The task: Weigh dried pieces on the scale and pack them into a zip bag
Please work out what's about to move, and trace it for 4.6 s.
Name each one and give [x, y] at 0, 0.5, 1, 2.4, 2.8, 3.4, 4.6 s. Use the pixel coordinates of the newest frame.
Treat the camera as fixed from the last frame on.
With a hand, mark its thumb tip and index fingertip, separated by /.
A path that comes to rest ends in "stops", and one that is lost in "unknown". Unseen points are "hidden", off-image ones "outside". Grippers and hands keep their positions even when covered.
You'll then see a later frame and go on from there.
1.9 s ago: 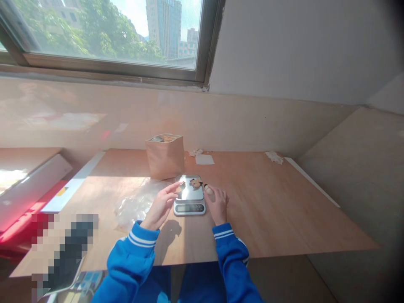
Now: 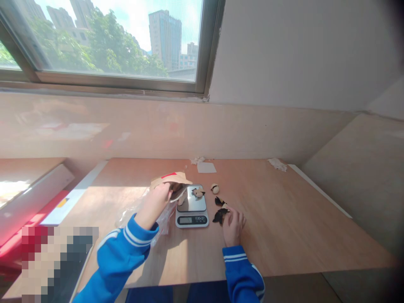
brown paper bag: [172, 183] [174, 177] [175, 172] [166, 162] stops
clear zip bag: hidden hidden hidden hidden hidden [146, 217] [165, 235]
right hand: [230, 213]/[226, 209] [230, 214]/[226, 209] [231, 214]/[227, 209] [232, 214]/[228, 210] [217, 217]/[215, 206] [211, 221]/[209, 217] [187, 220]/[185, 217]

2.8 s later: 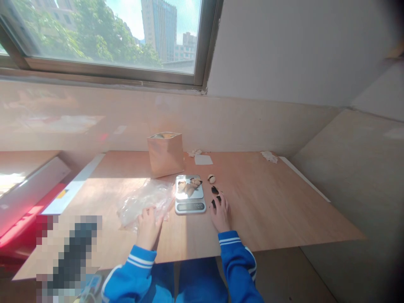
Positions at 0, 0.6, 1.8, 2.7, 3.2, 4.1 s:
clear zip bag: hidden [147, 205] [167, 219] [166, 197] [171, 197] [166, 204]
tan dried peel: [181, 187] [181, 187] [181, 187] [181, 187] [181, 185] [168, 203]
right hand: [214, 203]/[212, 194] [208, 207]/[206, 203] [186, 206]/[184, 203] [192, 195]/[189, 189] [184, 181]/[185, 179] [185, 192]/[181, 188]

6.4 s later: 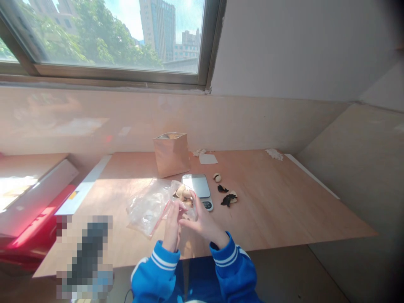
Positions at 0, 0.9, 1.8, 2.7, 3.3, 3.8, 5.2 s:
clear zip bag: [184, 202] [194, 213] [196, 216] [192, 218] [196, 219] [193, 217] [196, 216]
right hand: [180, 219]/[188, 188] [207, 200]/[201, 200] [213, 199]/[205, 203] [207, 205]/[202, 208] [211, 205]/[212, 213] [211, 206]/[204, 204] [214, 204]/[208, 202]

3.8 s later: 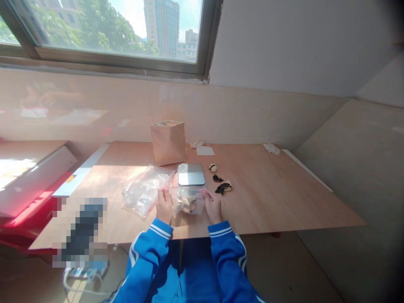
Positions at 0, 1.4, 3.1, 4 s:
left hand: [168, 189]/[169, 192] [175, 190]/[175, 191] [178, 192]/[176, 191] [180, 193]/[178, 193]

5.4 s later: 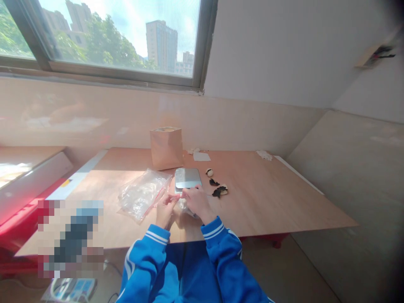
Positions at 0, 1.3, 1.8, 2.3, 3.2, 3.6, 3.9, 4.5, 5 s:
clear zip bag: [186, 207] [186, 204] [188, 205] [185, 205] [237, 175] stops
round pale dried peel: [210, 173] [210, 173] [210, 173] [210, 173] [210, 173] [210, 173] [204, 169] [184, 168] [184, 168]
small dark dried peel: [214, 183] [214, 183] [214, 183] [214, 183] [214, 183] [214, 183] [211, 181] [206, 177] [200, 174]
left hand: [179, 197]/[178, 197] [176, 194]/[175, 196] [170, 193]/[174, 198] [168, 193]/[172, 195] [180, 194]/[180, 201] stops
right hand: [185, 193]/[183, 198] [194, 195]/[190, 200] [204, 198]/[198, 202] [202, 196]/[195, 198] [249, 161]/[248, 165] [230, 173]/[229, 170] [202, 168]/[202, 165] [204, 174]/[200, 170] [201, 176]/[196, 172]

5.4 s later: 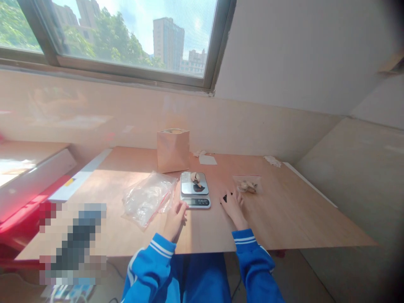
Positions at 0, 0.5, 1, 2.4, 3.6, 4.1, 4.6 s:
small dark dried peel: [198, 187] [198, 187] [198, 187] [198, 187] [198, 187] [198, 187] [189, 189]
large dark dried peel: [226, 198] [219, 187] [203, 180] [198, 181] [201, 185] stops
left hand: [187, 203]/[188, 208] [184, 201]/[185, 207] [185, 200]/[185, 207] [180, 202]/[181, 203] [180, 202]/[180, 204] [180, 202]/[181, 202] [190, 190]/[190, 186]
right hand: [222, 196]/[224, 189] [216, 184]/[214, 179] [207, 174]/[204, 172] [221, 187]/[217, 184] [201, 187]/[202, 178] [208, 186]/[206, 185] [216, 184]/[211, 186]

